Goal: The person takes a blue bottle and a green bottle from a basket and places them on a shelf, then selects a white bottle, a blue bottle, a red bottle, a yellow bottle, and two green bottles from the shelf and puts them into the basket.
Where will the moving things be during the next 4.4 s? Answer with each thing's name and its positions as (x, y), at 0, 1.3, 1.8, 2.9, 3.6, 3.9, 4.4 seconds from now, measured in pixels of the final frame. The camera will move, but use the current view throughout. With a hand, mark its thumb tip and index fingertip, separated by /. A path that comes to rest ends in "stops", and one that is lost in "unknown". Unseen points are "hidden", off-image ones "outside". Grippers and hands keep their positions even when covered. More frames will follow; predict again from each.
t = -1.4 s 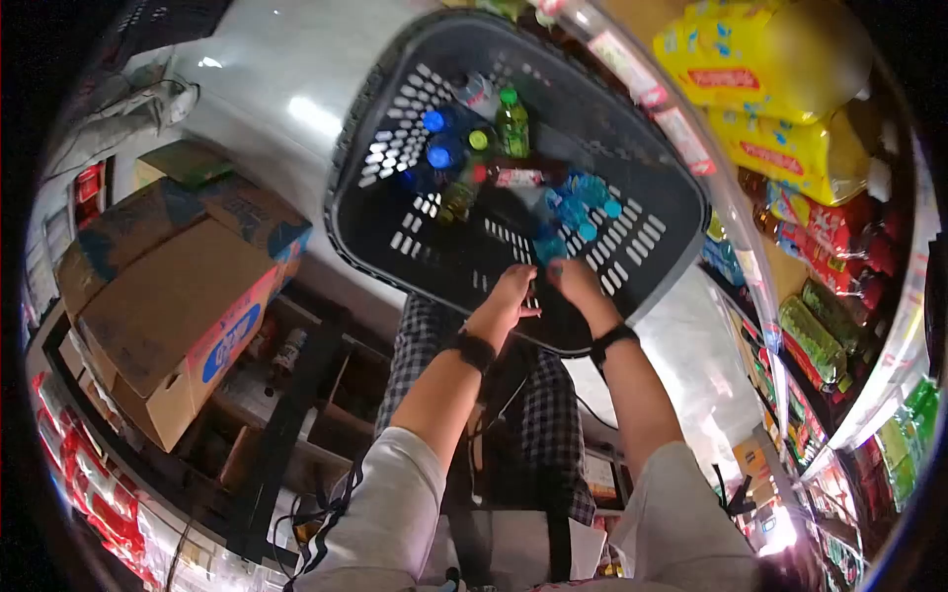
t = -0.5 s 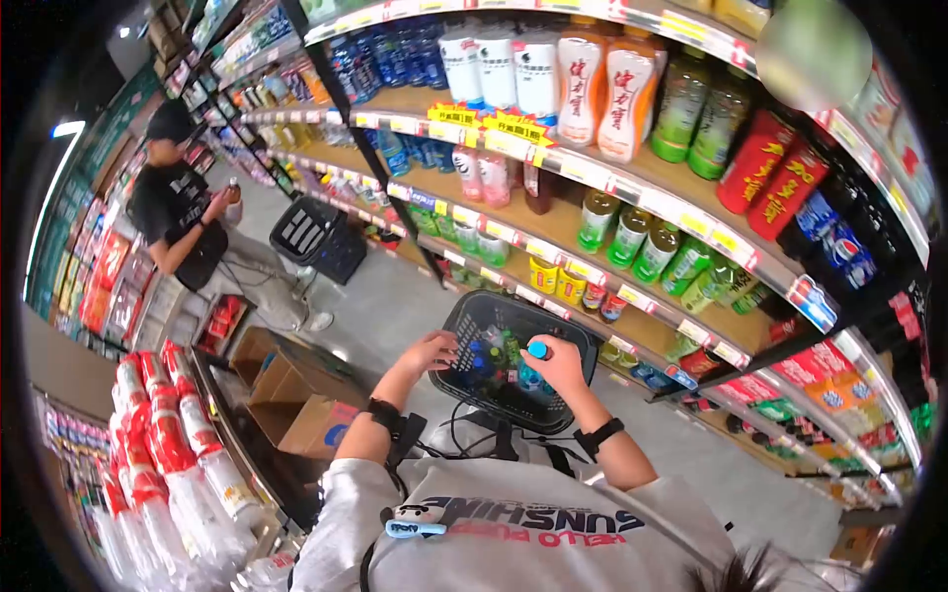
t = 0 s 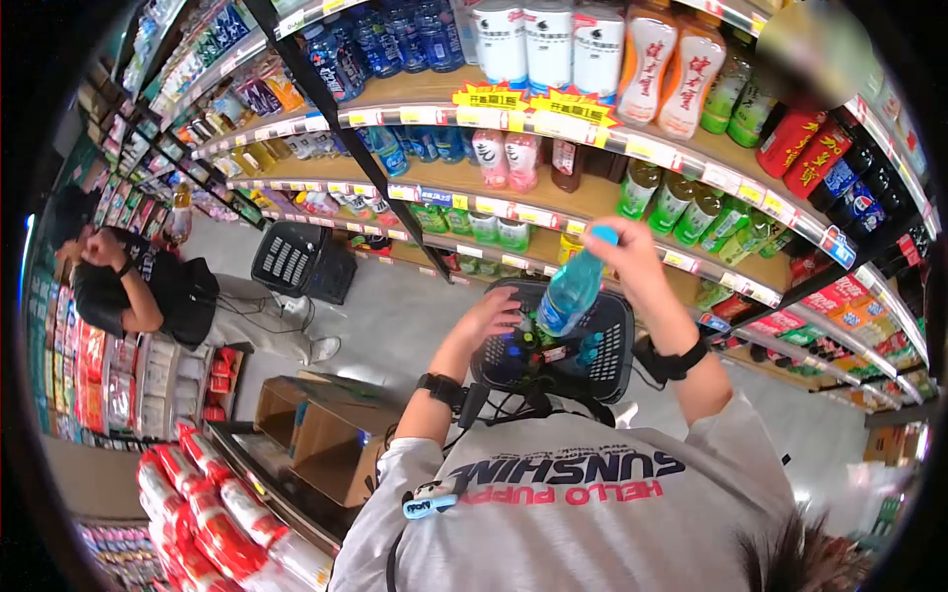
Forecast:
teal drink bottle: (572, 289) (390, 165) (400, 152) (411, 155) stops
left hand: (505, 293)/(515, 292) (388, 185)/(376, 165) (391, 171)/(390, 160) (414, 266)/(422, 264) (561, 343)/(562, 339) (568, 332)/(562, 324) (503, 358)/(503, 365)
right hand: (585, 239)/(584, 234) (378, 177)/(385, 154) (384, 150)/(404, 137) (541, 340)/(545, 325) (664, 435)/(671, 425) (644, 395)/(646, 382) (614, 386)/(612, 377)

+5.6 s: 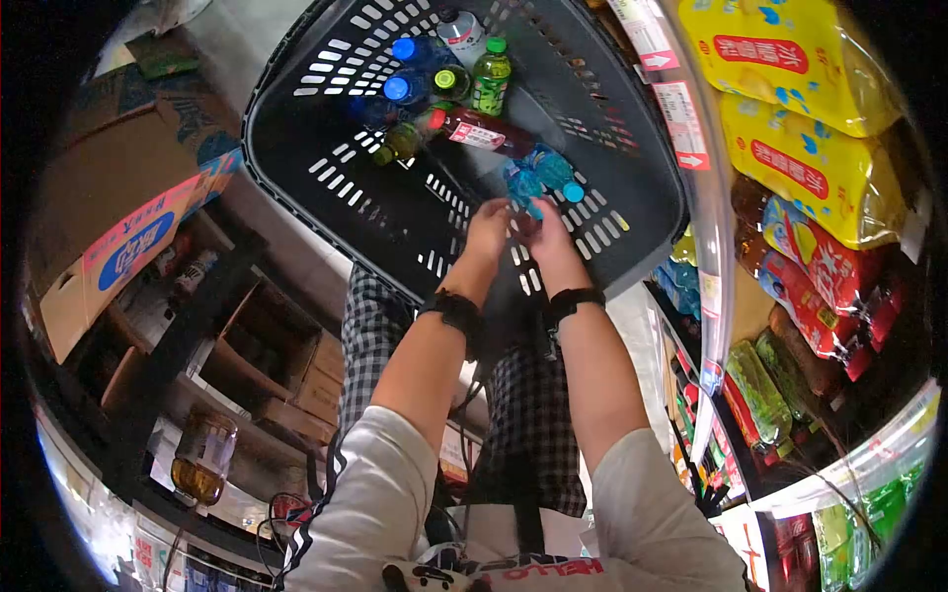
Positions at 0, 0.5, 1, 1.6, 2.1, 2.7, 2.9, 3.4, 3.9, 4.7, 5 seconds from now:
teal drink bottle: (523, 186) (516, 236) outside hidden hidden hidden hidden hidden hidden hidden hidden
teal drink bottle: (554, 172) (554, 172) (554, 172) (554, 172) (554, 172) (554, 172) (554, 172) (554, 172) (554, 172) (551, 188) (634, 380)
left hand: (504, 208)/(508, 200) (465, 260)/(462, 239) unknown
right hand: (536, 200)/(540, 197) (523, 302)/(527, 273) unknown

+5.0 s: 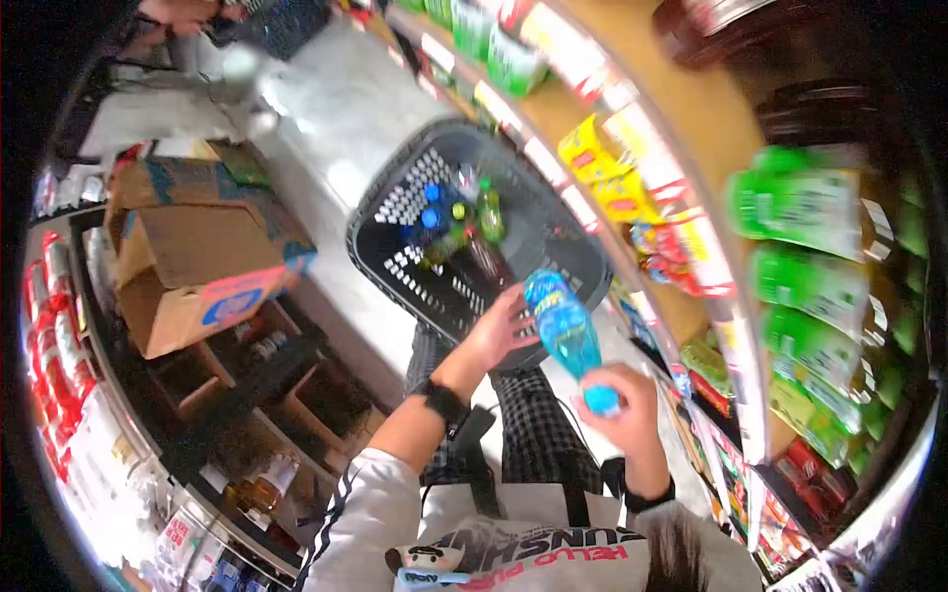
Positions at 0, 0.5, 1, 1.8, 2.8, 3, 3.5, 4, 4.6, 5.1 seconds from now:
teal drink bottle: (564, 329) (578, 531) outside hidden hidden hidden hidden hidden hidden hidden
green tea bottle with lime cap: (461, 218) (461, 218) (461, 218) (461, 218) (461, 218) (461, 218) (457, 213) (444, 244) outside outside
left hand: (514, 290)/(530, 289) (353, 563)/(431, 499) (209, 9)/outside outside (448, 269)/(460, 271) (456, 248)/(463, 251) (420, 213)/(429, 217) (414, 221)/(434, 225) outside unknown
right hand: (574, 402)/(587, 385) outside/(718, 570) unknown

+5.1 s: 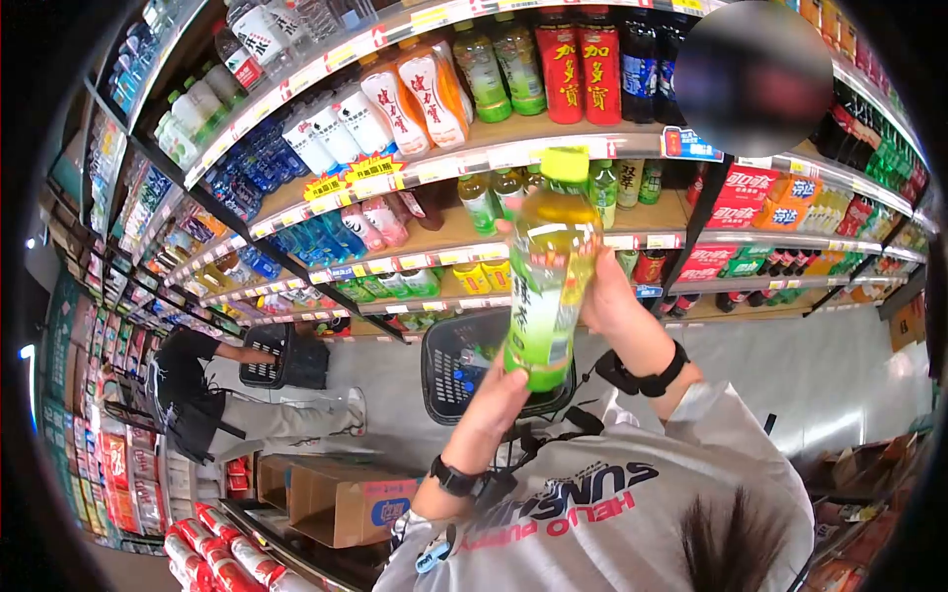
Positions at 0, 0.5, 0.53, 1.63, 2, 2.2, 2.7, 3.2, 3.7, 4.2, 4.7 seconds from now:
green tea bottle with lime cap: (550, 274) (539, 205) (542, 199) (480, 96) (475, 76) (476, 75) (483, 92) stops
green tea bottle with lime cap: (484, 390) (484, 390) (484, 390) (484, 390) (484, 390) (484, 390) (484, 390) (484, 390) (482, 387) (483, 384) (462, 370)
left hand: (523, 371)/(536, 324) (534, 309)/(506, 260) (535, 299)/(503, 250) (493, 146)/(465, 114) (495, 125)/(480, 100) (494, 120)/(482, 98) (503, 326)/(507, 332) (510, 393)/(514, 396) (487, 403)/(489, 404) (490, 404)/(496, 407) (457, 369)/(467, 366)
right hand: (613, 248)/(535, 214) (548, 278)/(565, 216) (542, 273)/(558, 211) (483, 117)/(496, 86) (482, 103)/(503, 86) (481, 106)/(503, 88) (522, 330)/(524, 326) (533, 405)/(532, 403) (481, 401)/(485, 403) (479, 400)/(482, 400) (456, 379)/(449, 369)

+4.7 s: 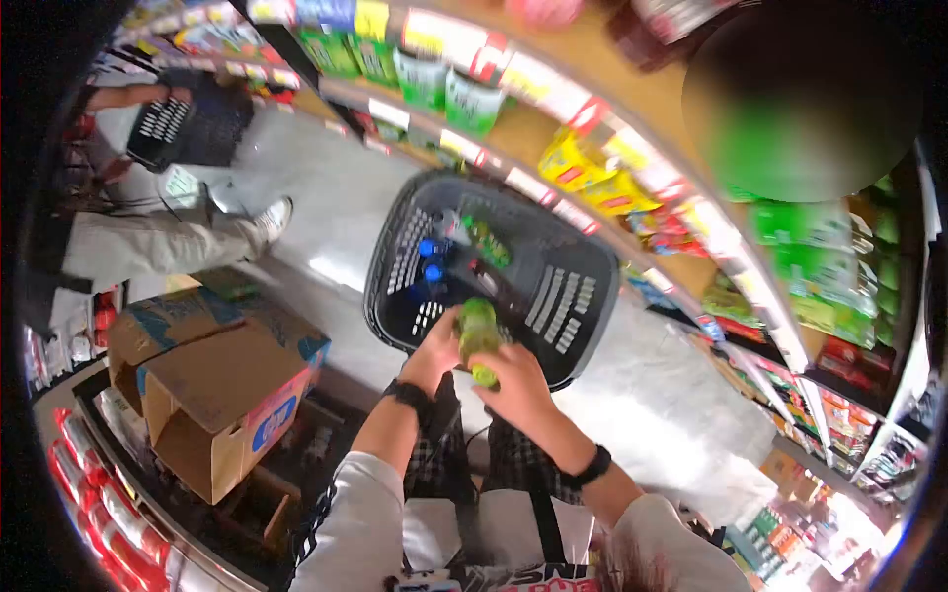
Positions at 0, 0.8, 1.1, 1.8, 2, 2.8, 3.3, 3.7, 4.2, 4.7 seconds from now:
blue bottle with blue cap: (418, 289) (418, 289) (418, 289) (418, 289) (418, 289) (418, 289) (418, 289) (418, 289) (416, 291) (435, 301)

